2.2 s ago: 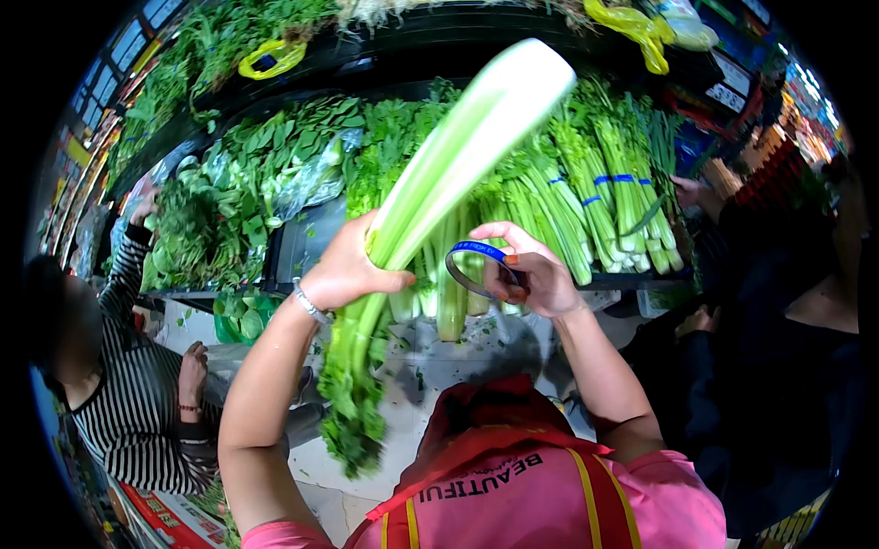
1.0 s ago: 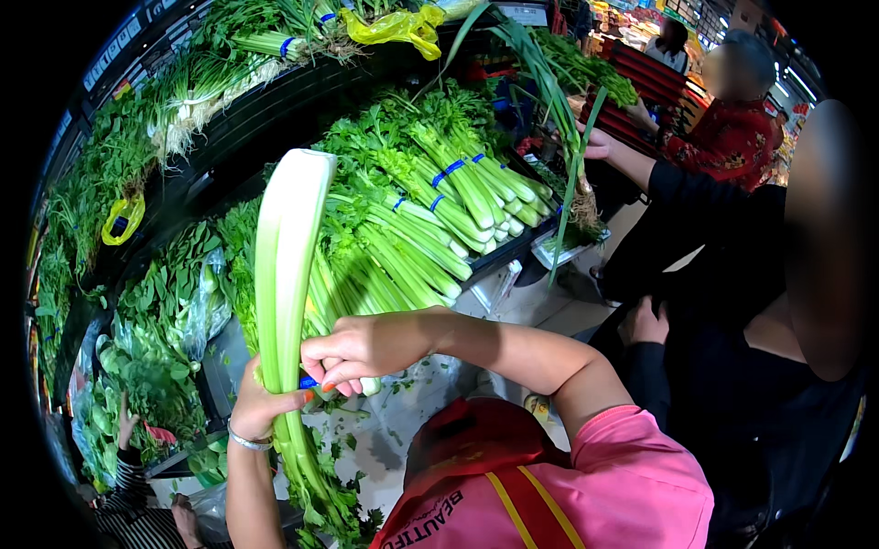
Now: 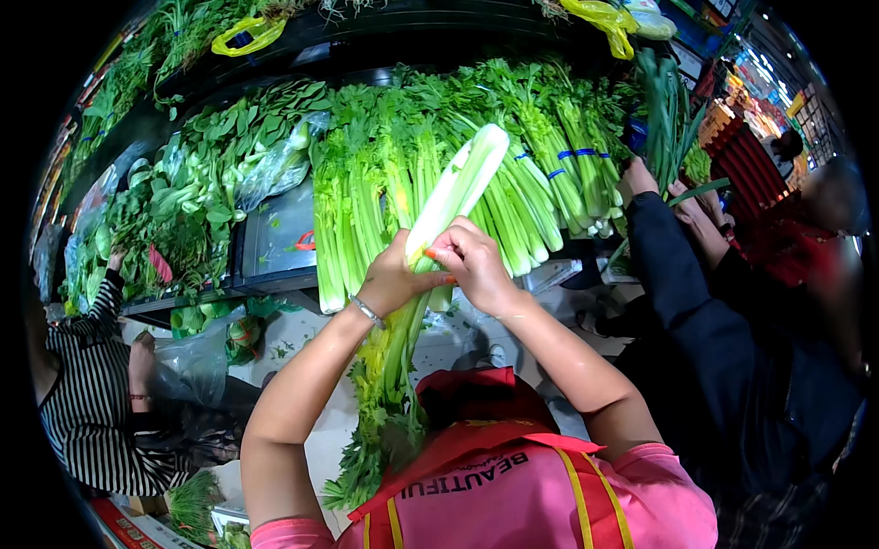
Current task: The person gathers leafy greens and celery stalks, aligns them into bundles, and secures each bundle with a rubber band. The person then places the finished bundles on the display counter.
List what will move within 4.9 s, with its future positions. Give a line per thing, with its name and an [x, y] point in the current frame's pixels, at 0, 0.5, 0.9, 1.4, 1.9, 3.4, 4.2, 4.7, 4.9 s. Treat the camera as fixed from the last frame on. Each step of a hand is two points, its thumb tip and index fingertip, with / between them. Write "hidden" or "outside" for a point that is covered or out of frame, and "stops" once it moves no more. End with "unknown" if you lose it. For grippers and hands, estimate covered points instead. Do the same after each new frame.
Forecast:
celery bunch with thick white base: [423, 254] [416, 256] [412, 277] [439, 338] [421, 353] [441, 314] [391, 234] [375, 245] [346, 254]
blue tape roll: [439, 265] [440, 280] [432, 298] [427, 296] [421, 294] [466, 207] [438, 269] [444, 203] [442, 194]
left hand: [448, 278]/[424, 240] [422, 279]/[421, 259] [424, 296]/[410, 274] [440, 366]/[423, 319] [416, 373]/[406, 335] [417, 336]/[420, 287] [404, 267]/[381, 216] [397, 259]/[366, 222] [384, 262]/[366, 231]
right hand: [434, 250]/[442, 250] [440, 283]/[439, 262] [430, 306]/[441, 294] [465, 315]/[439, 313] [421, 237]/[407, 274] [500, 126]/[434, 190] [439, 274]/[443, 299] [419, 247]/[420, 232] [421, 233]/[406, 207]

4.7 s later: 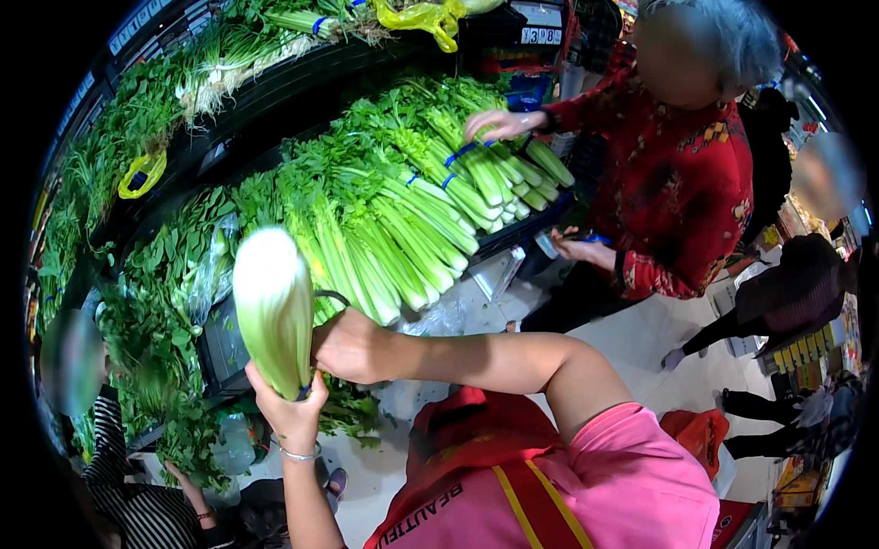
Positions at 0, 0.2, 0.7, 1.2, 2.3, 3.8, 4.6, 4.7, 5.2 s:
celery bunch with thick white base: [288, 368] [270, 385] [276, 377] [358, 411] [419, 169] hidden hidden hidden hidden
blue tape roll: [327, 310] [308, 324] [308, 325] [318, 245] hidden hidden hidden hidden [436, 272]
bunch of two celery heads: hidden hidden hidden hidden hidden [432, 215] [418, 243] [408, 253] [408, 256]
left hand: [311, 370]/[273, 353] [302, 378]/[277, 360] [303, 373]/[272, 354] [389, 446]/[360, 409] [421, 227]/[423, 187] [356, 296]/[338, 286] [386, 327]/[359, 325] [388, 323]/[372, 320] [406, 288]/[374, 284]
right hand: [321, 359]/[317, 346] [306, 364]/[283, 354] [305, 359]/[310, 361] [301, 258]/[303, 263] [459, 207]/[456, 191] [492, 158]/[494, 147] [435, 267]/[435, 256] [419, 273]/[425, 260] [418, 277]/[425, 253]

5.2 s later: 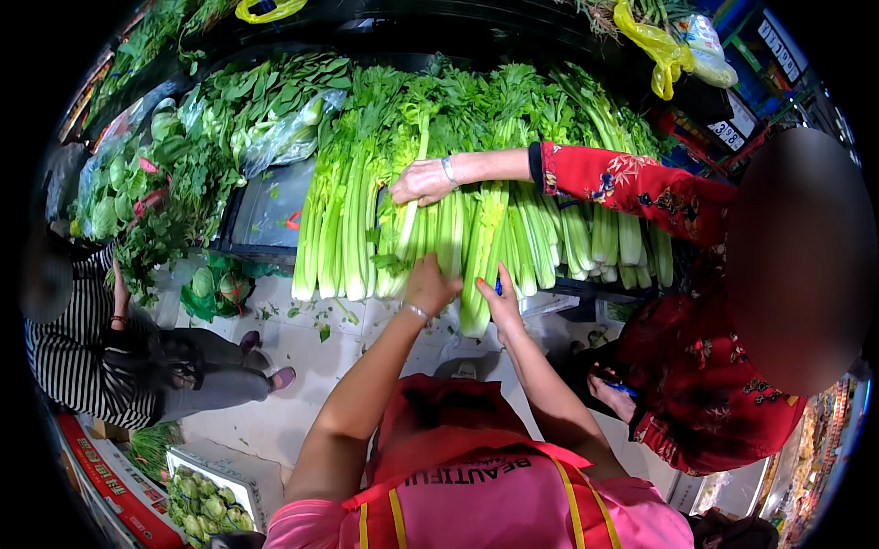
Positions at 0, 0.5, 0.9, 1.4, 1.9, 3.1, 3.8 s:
blue tape roll: [499, 287] hidden hidden hidden [534, 294] [469, 227] [470, 256]
bunch of two celery heads: [483, 254] [479, 253] [542, 302] [600, 386] [444, 243] [379, 219] [413, 244]
left hand: [462, 283]/[434, 256] [497, 341]/[479, 293] [503, 329]/[588, 307] [572, 394]/[596, 388] [432, 312]/[454, 248] [402, 239]/[423, 199] [444, 273]/[445, 221]
right hand: [479, 281]/[500, 262] [483, 283]/[491, 273] [556, 381]/[553, 343] [669, 403]/[612, 393] [545, 318]/[534, 282] [504, 245]/[527, 222] [446, 245]/[452, 242]

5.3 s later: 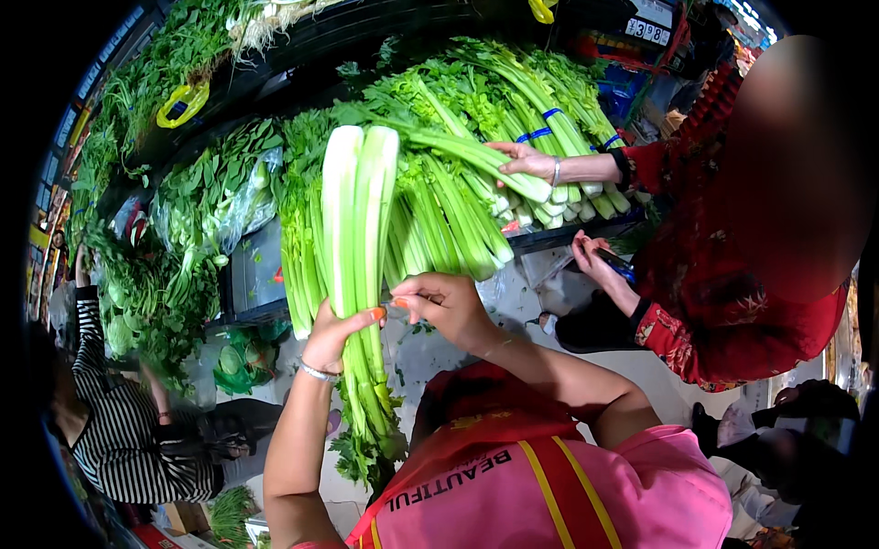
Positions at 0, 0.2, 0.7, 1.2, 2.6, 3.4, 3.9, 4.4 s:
blue tape roll: hidden [414, 308] [425, 300] [437, 308] [356, 304] [345, 315] [449, 315] [439, 332]
bunch of two celery heads: [356, 302] [375, 302] [389, 304] [389, 310] [312, 322] [357, 324] [299, 322] [286, 308]
left hand: [378, 315]/[377, 298] [400, 324]/[394, 298] [402, 307]/[402, 292] [407, 308]/[409, 293] [333, 325]/[330, 316] [364, 321]/[383, 322] [322, 329]/[319, 309] [316, 326]/[304, 298]
right hand: [408, 298]/[397, 289] [403, 305]/[401, 304] [403, 312]/[423, 284] [424, 318]/[435, 286] [379, 283]/[381, 325] [354, 286]/[363, 326] [471, 287]/[455, 311] [463, 356]/[428, 340]

